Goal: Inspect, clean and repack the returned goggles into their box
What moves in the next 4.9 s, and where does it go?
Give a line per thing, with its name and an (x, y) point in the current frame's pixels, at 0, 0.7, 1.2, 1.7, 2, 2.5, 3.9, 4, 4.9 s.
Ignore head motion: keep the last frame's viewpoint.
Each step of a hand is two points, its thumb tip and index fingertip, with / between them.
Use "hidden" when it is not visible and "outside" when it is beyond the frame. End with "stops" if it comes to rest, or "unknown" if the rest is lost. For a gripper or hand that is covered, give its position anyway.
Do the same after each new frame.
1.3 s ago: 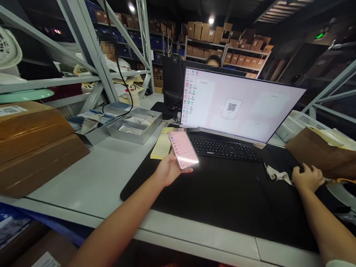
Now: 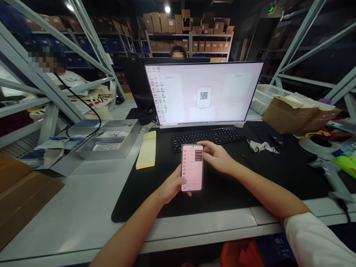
smartphone: (192, 168) (213, 127) (216, 120) (215, 123) (217, 124) (216, 126) (218, 129) stops
left hand: (189, 180)/(192, 162) (202, 125)/(212, 128) (207, 120)/(215, 122) (208, 123)/(216, 125) (212, 125)/(217, 123) (212, 125)/(216, 124) (219, 142)/(218, 125) stops
right hand: (201, 154)/(196, 145) (217, 139)/(214, 119) (225, 137)/(222, 114) (225, 139)/(220, 117) (226, 140)/(220, 118) (226, 139)/(220, 121) (228, 138)/(221, 125) (228, 138)/(221, 124) (229, 138)/(222, 130)

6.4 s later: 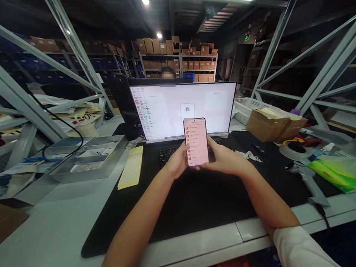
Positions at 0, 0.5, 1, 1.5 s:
left hand: (192, 144)/(197, 137) (191, 144)/(198, 138) (191, 145)/(197, 138) (182, 138)/(196, 135)
right hand: (204, 166)/(199, 132) (203, 165)/(199, 135) (205, 157)/(199, 133) (206, 148)/(200, 133)

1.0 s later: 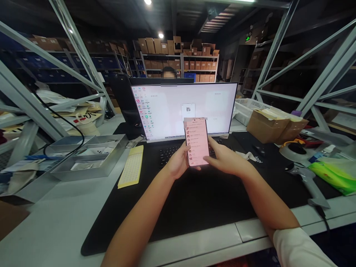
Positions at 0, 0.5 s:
left hand: (192, 144)/(198, 138) (183, 137)/(197, 135)
right hand: (205, 157)/(200, 133) (206, 148)/(200, 133)

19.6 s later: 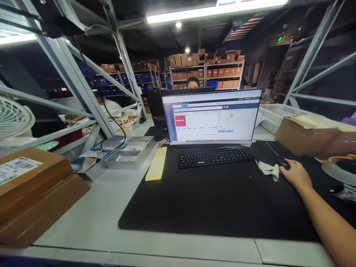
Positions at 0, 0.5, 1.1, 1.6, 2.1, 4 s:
brown taped parcel with white shipping label: (31, 178) (31, 178) (150, 153) (219, 164) (209, 172) (212, 176)
right hand: (281, 164)/(284, 159) (280, 163)/(280, 159) (250, 162)/(250, 153) (234, 164)/(233, 155) (225, 162)/(224, 154) (337, 196)/(343, 196)

